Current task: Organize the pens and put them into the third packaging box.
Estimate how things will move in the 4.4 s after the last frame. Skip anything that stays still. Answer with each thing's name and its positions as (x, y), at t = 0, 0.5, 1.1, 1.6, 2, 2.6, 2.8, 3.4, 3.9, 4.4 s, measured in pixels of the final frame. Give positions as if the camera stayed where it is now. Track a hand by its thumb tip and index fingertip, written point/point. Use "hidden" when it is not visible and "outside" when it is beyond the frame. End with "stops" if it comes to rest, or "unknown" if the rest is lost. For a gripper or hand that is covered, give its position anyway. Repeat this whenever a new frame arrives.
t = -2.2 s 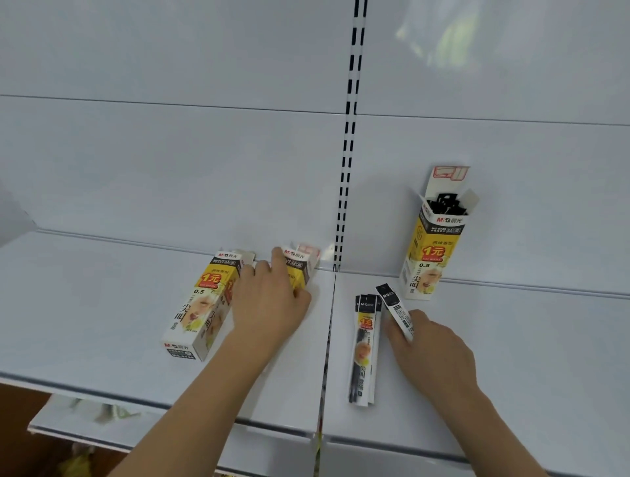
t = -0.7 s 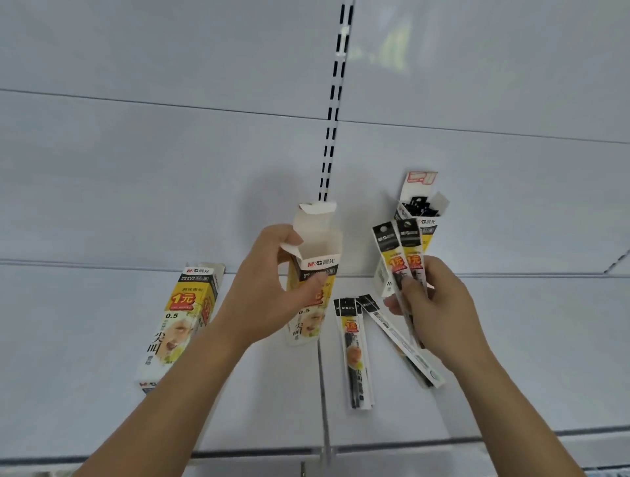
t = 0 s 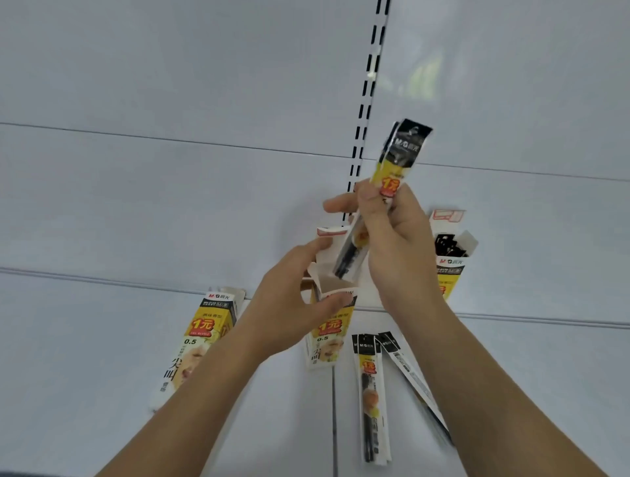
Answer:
pair of packaged pen refills: (382, 199) (341, 249) (331, 269) hidden hidden hidden hidden hidden hidden hidden
pair of packaged pen refills: (417, 385) (417, 385) (417, 385) (417, 385) (428, 383) (415, 388) (418, 387) (425, 201) (339, 231) (335, 266)
right hand: (368, 187)/(352, 195) (327, 251)/(323, 241) (336, 257)/(329, 249) (396, 306)/(395, 303) (415, 348)/(427, 359) (398, 336)/(410, 359) (395, 363)/(408, 363) (420, 176)/(426, 186) (332, 224)/(338, 217) (357, 246)/(347, 234)

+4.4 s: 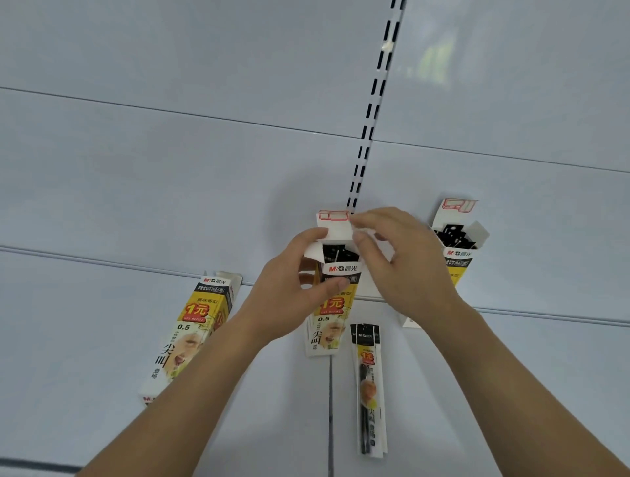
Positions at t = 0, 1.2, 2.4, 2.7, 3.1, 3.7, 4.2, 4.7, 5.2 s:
pair of packaged pen refills: (369, 389) (410, 365) (379, 373) (390, 324) (441, 165) (357, 200) (371, 213) (374, 219) (360, 242)
left hand: (344, 281)/(328, 234) (346, 283)/(333, 236) (342, 286)/(327, 237) (340, 288)/(325, 238) (342, 288)/(327, 239) (344, 291)/(336, 253) (345, 289)/(333, 240) stops
right hand: (362, 234)/(352, 221) (404, 329)/(397, 320) (363, 359)/(372, 359) (384, 294)/(388, 277) (463, 133)/(469, 125) (377, 171)/(377, 171) (393, 182)/(395, 152) (375, 198)/(362, 184) (363, 219)/(351, 200)

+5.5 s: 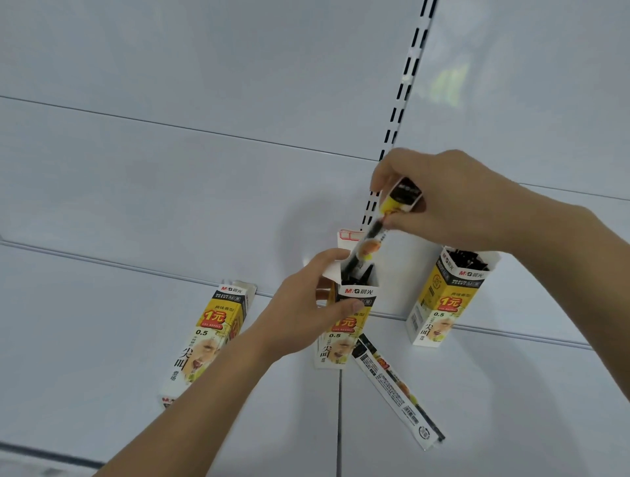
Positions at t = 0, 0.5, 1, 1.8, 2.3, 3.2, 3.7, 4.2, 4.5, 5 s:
open yellow and white pen box: (346, 311) (347, 311) (349, 306) (349, 307) (349, 306) (349, 311) (347, 311) (347, 307) (351, 306) (378, 296)
pair of packaged pen refills: (374, 236) (358, 274) hidden hidden hidden hidden hidden hidden hidden hidden
pair of packaged pen refills: (398, 390) (398, 390) (398, 390) (405, 385) (442, 302) (381, 209) (368, 219) (361, 270) hidden hidden
left hand: (359, 304)/(349, 257) (360, 303)/(348, 256) (356, 299)/(345, 254) (356, 299)/(346, 253) (357, 299)/(347, 253) (360, 301)/(351, 255) (359, 298)/(349, 254) (358, 297)/(346, 252) (361, 297)/(351, 251) (386, 289)/(378, 245)
right hand: (381, 222)/(372, 190) (368, 255)/(358, 257) (379, 349)/(387, 345) (379, 363)/(392, 359) (419, 282)/(422, 287) (367, 201)/(368, 196) (367, 195)/(365, 190) (369, 228)/(362, 220) (369, 248)/(358, 236) (415, 305)/(428, 272)

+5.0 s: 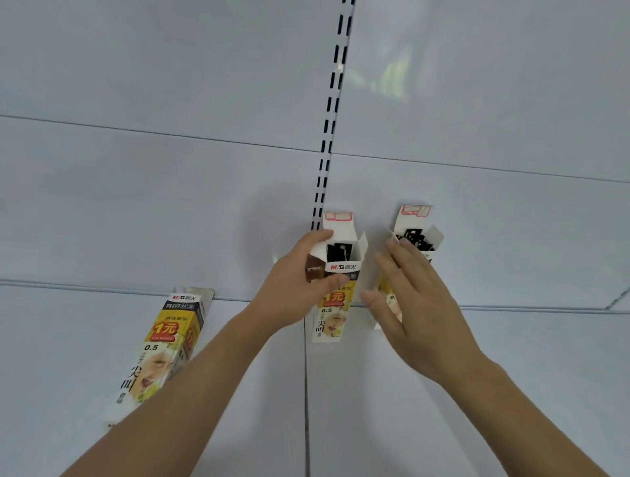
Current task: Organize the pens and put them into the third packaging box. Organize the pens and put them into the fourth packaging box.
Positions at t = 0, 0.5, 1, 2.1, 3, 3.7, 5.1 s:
left hand: (342, 279)/(331, 236) (345, 285)/(328, 223) (352, 320)/(329, 262) outside outside outside outside
right hand: (369, 291)/(381, 258) (364, 355)/(384, 312) (409, 395)/(417, 340) outside outside outside outside

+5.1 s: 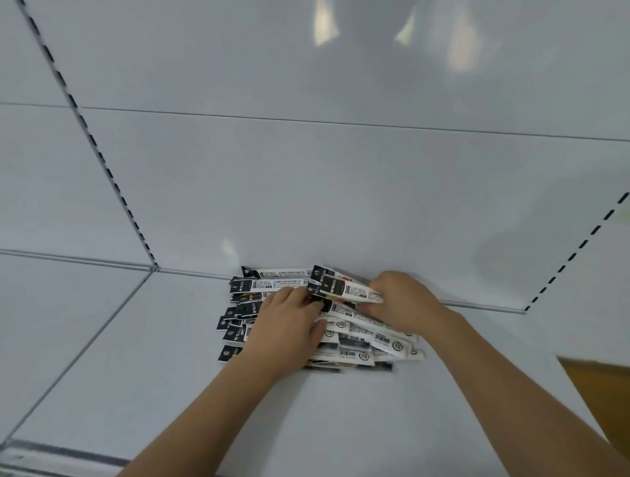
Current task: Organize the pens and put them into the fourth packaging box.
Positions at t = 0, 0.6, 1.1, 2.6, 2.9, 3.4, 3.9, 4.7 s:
bunch of packaged pen refills: (356, 291) (358, 281) (351, 288) (286, 306) (289, 305) (308, 301) (267, 307) (241, 323)
bunch of packaged pen refills: hidden hidden hidden (362, 298) (377, 293) (359, 293) (348, 301) (313, 313)
left hand: (324, 320)/(319, 311) (346, 276)/(352, 287) (339, 267)/(355, 276) (298, 285)/(302, 283) (300, 284)/(304, 286) (324, 278)/(332, 297) (279, 289)/(289, 292) (247, 304)/(262, 305)
right hand: (357, 310)/(366, 306) (352, 296)/(358, 295) (345, 289)/(350, 297) (361, 305)/(361, 302) (378, 303)/(374, 302) (353, 281)/(350, 285) (339, 319)/(354, 321) (308, 330)/(313, 318)

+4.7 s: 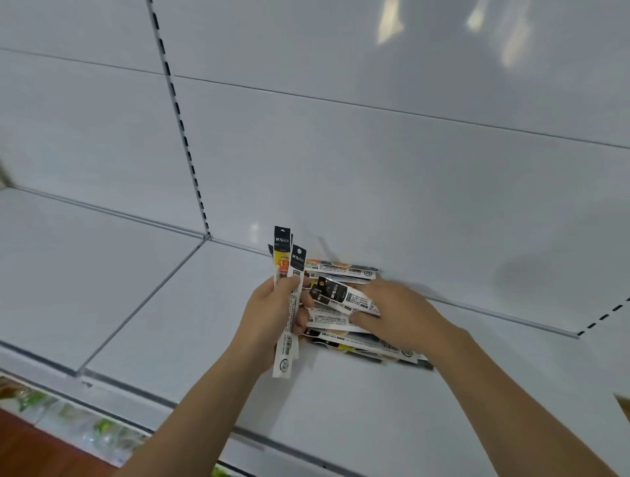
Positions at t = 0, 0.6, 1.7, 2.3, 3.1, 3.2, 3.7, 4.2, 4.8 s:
bunch of packaged pen refills: (287, 300) (299, 301) (333, 317) (200, 290) outside outside outside outside outside
bunch of packaged pen refills: (356, 302) (382, 276) (404, 342) (272, 307) outside outside outside outside outside
left hand: (297, 283)/(310, 286) (313, 280)/(321, 291) (351, 337)/(344, 359) (220, 302)/(216, 327) outside outside outside outside outside
right hand: (350, 317)/(355, 307) (376, 295)/(375, 288) (363, 332)/(355, 344) (244, 309)/(250, 329) outside outside outside outside outside

